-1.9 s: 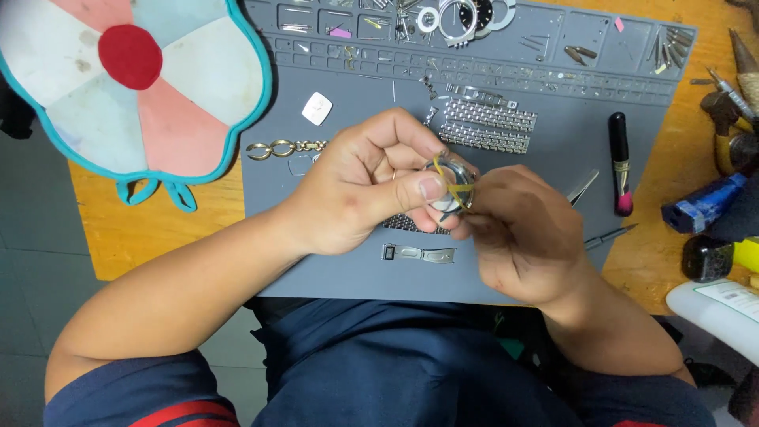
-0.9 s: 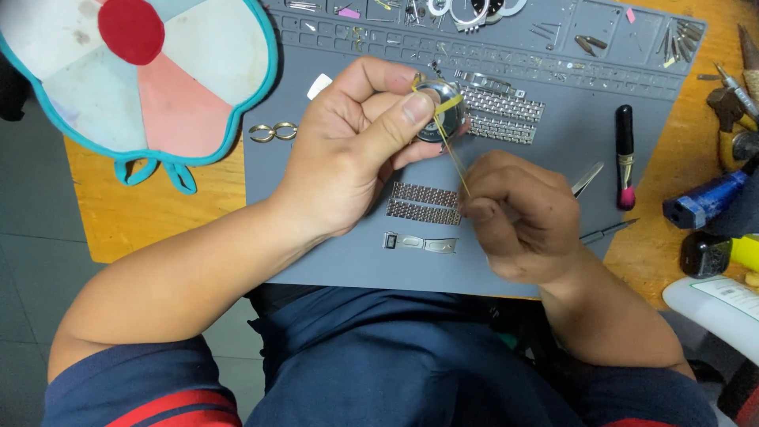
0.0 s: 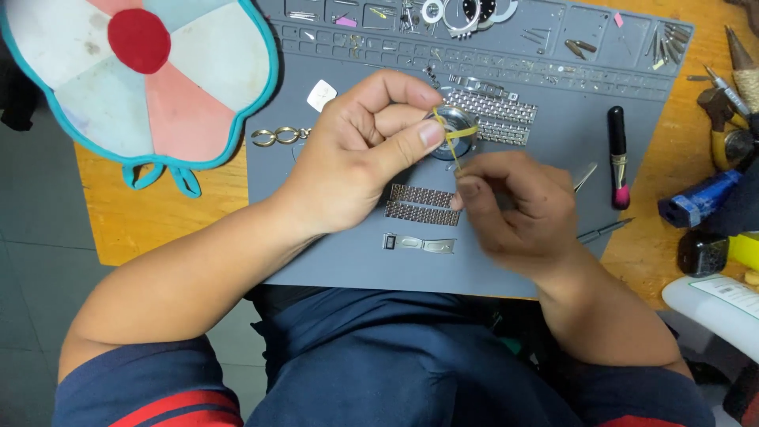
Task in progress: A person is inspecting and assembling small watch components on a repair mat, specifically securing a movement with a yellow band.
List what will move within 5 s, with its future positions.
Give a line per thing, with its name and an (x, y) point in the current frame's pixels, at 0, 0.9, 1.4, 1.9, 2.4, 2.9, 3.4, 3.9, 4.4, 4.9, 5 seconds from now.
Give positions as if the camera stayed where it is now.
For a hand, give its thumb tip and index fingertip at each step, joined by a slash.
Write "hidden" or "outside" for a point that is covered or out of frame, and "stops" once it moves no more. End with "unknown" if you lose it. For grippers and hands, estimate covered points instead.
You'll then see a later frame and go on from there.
round silver watch case: (451, 133) (445, 148) (437, 129) (420, 107) (421, 117) (423, 127) (423, 138) (445, 182) (452, 207) (457, 197) (456, 192)
yellow rubber band: (452, 138) (445, 150) (439, 132) (420, 109) (425, 120) (427, 131) (425, 137) (445, 180) (455, 209) (455, 201) (454, 196)
left hand: (435, 134)/(437, 113) (431, 145)/(443, 112) (423, 139)/(434, 90) (398, 114)/(403, 71) (403, 122)/(412, 82) (405, 128)/(419, 88) (410, 138)/(424, 106) (427, 180)/(446, 144) (442, 204)/(461, 182) (443, 204)/(463, 173) (442, 201)/(461, 168)
right hand: (466, 180)/(462, 185) (449, 183)/(446, 188) (439, 190)/(440, 197) (432, 202)/(429, 210) (461, 194)/(454, 201) (429, 215)/(425, 219) (410, 215)/(410, 220) (433, 196)/(446, 211) (485, 177)/(488, 198) (454, 210)/(454, 202) (457, 217)/(454, 197)

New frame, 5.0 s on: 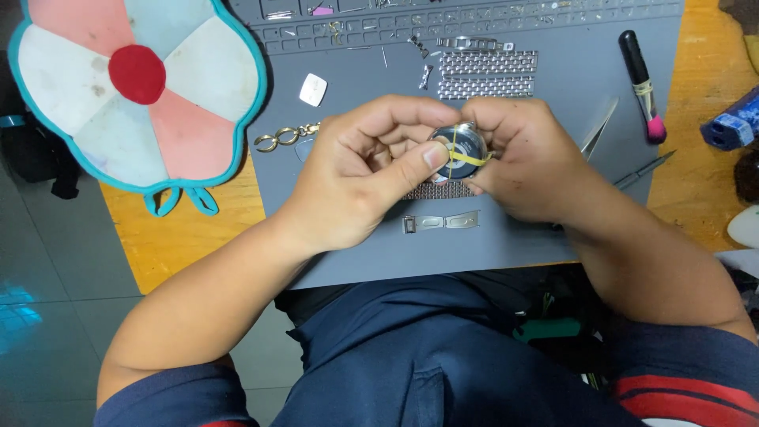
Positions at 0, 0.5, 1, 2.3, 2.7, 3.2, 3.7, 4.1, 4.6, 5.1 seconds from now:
round silver watch case: (458, 152) (460, 184) (453, 182) (429, 127) (432, 128) (419, 110) (424, 115) (425, 114) (421, 110) (415, 109)
yellow rubber band: (457, 157) (462, 187) (456, 183) (434, 129) (439, 129) (428, 110) (433, 114) (433, 112) (428, 108) (421, 106)
left hand: (440, 159)/(454, 121) (453, 181)/(471, 161) (446, 184)/(453, 162) (420, 132)/(425, 98) (421, 131)/(423, 98) (406, 117)/(403, 79) (407, 123)/(404, 85) (410, 127)/(403, 87) (408, 122)/(394, 84) (403, 122)/(390, 86)
right hand: (467, 183)/(458, 161) (466, 140)/(470, 162) (464, 147)/(472, 172) (430, 162)/(448, 110) (449, 148)/(451, 102) (423, 162)/(466, 127) (420, 152)/(458, 134) (429, 141)/(452, 134) (431, 136)/(446, 137) (430, 134)/(440, 139)

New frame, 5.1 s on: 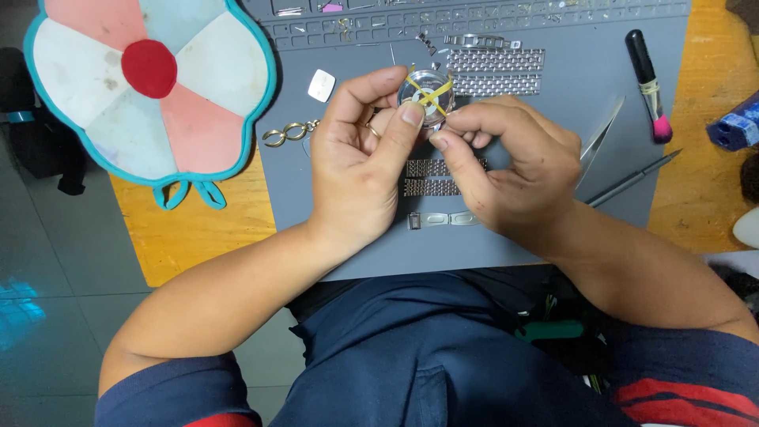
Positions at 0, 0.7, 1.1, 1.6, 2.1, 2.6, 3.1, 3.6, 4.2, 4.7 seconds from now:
round silver watch case: (426, 98) (437, 98) (436, 97) (437, 97) (440, 99) (444, 102) (443, 110) (438, 95) (409, 60) (452, 139)
yellow rubber band: (432, 96) (439, 95) (437, 95) (437, 96) (439, 99) (448, 101) (448, 110) (439, 98) (411, 63) (453, 143)
left hand: (413, 112)/(400, 75) (418, 115)/(410, 81) (419, 117)/(407, 87) (419, 116)/(407, 86) (424, 115)/(412, 83) (426, 108)/(426, 72) (434, 117)/(440, 75) (426, 112)/(422, 58) (394, 75)/(390, 20) (438, 151)/(448, 108)
right hand: (440, 124)/(451, 128) (434, 132)/(473, 117) (439, 126)/(471, 119) (445, 124)/(472, 121) (440, 130)/(485, 108) (445, 136)/(478, 114) (448, 140)/(476, 125) (449, 156)/(446, 144) (445, 157)/(443, 175) (454, 149)/(450, 131)

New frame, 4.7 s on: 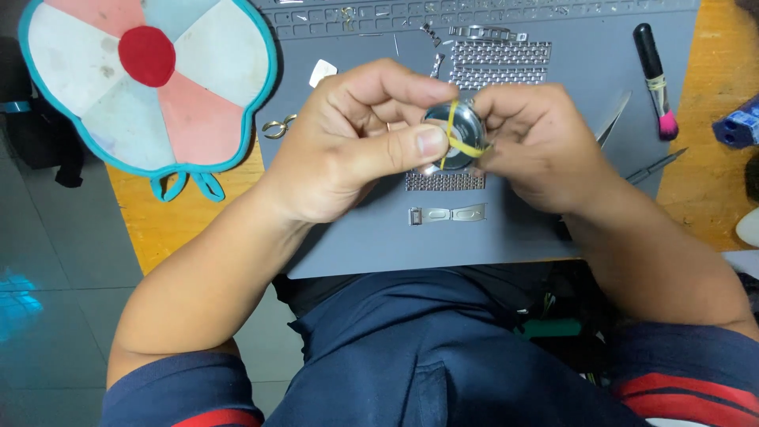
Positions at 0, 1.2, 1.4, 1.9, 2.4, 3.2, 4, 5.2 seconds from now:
round silver watch case: (453, 135) (429, 85) (427, 80) (430, 84) (433, 94) (455, 147) (449, 138) (447, 146)
yellow rubber band: (453, 140) (433, 88) (427, 84) (428, 89) (430, 98) (450, 153) (442, 144) (440, 151)
left hand: (439, 148)/(449, 104) (419, 89)/(417, 57) (411, 86)/(412, 50) (413, 93)/(414, 55) (411, 97)/(420, 52) (436, 146)/(462, 106) (431, 135)/(452, 98) (429, 136)/(460, 106)
right hand: (454, 146)/(450, 128) (452, 182)/(457, 152) (447, 160)/(446, 137) (440, 212)/(434, 195) (460, 164)/(468, 141) (490, 157)/(512, 117) (430, 224)/(426, 223) (658, 92)/(544, 77)

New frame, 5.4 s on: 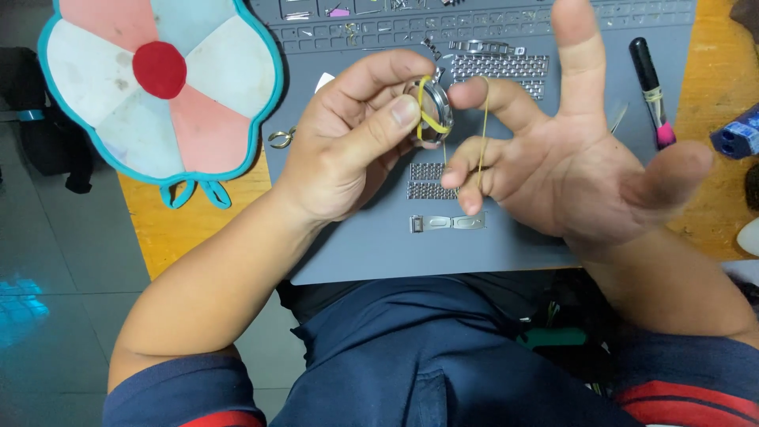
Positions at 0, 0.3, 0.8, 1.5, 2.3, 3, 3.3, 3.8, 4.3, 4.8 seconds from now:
round silver watch case: (428, 110) (434, 101) (448, 106) (453, 121) (459, 164) (464, 200) (458, 204) (464, 218) (464, 194) (457, 179)
yellow rubber band: (427, 119) (435, 109) (451, 113) (465, 127) (473, 156) (462, 206) (459, 208) (462, 223) (463, 195) (460, 173)
left hand: (411, 114)/(430, 72) (419, 105)/(425, 63) (437, 115)/(438, 80) (448, 134)/(457, 109) (440, 132)/(473, 115) (459, 205)/(479, 189) (456, 205)/(425, 216) (452, 228)/(480, 199) (444, 197)/(484, 170) (440, 155)/(483, 151)
right hand: (684, 147)/(561, 27) (723, 187)/(583, 4) (695, 165)/outside (744, 112)/outside (576, 134)/(543, 91) (466, 188)/(480, 182) (446, 172)/(455, 155) (455, 184)/(457, 155) (497, 171)/(505, 142) (476, 196)/(477, 175)

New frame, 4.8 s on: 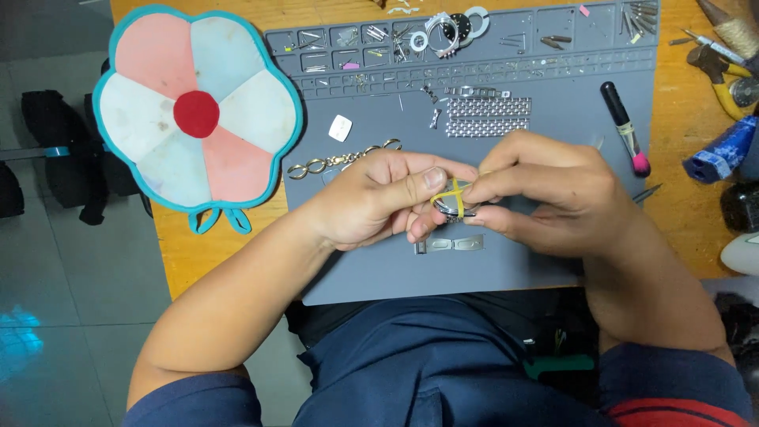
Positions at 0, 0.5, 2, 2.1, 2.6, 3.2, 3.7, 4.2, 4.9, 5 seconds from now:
round silver watch case: (454, 198) (458, 197) (463, 186) (463, 186) (451, 202) (445, 188) (442, 174) (428, 140) (438, 147) (437, 145)
yellow rubber band: (457, 193) (462, 193) (463, 184) (463, 185) (453, 196) (449, 185) (444, 168) (425, 147) (437, 152) (434, 149)
left hand: (439, 178)/(476, 175) (443, 207)/(480, 168) (449, 195)/(475, 156) (451, 202)/(474, 160) (453, 209)/(451, 193) (445, 186)/(452, 185) (442, 169)/(449, 166) (414, 141)/(422, 132) (425, 148)/(432, 137) (421, 147)/(431, 139)
right hand: (471, 212)/(471, 194) (477, 201)/(473, 194) (475, 210)/(503, 180) (477, 209)/(501, 184) (468, 222)/(474, 210) (479, 197)/(466, 202) (473, 199)/(473, 223) (441, 225)/(415, 239) (463, 207)/(458, 194) (454, 213)/(445, 205)

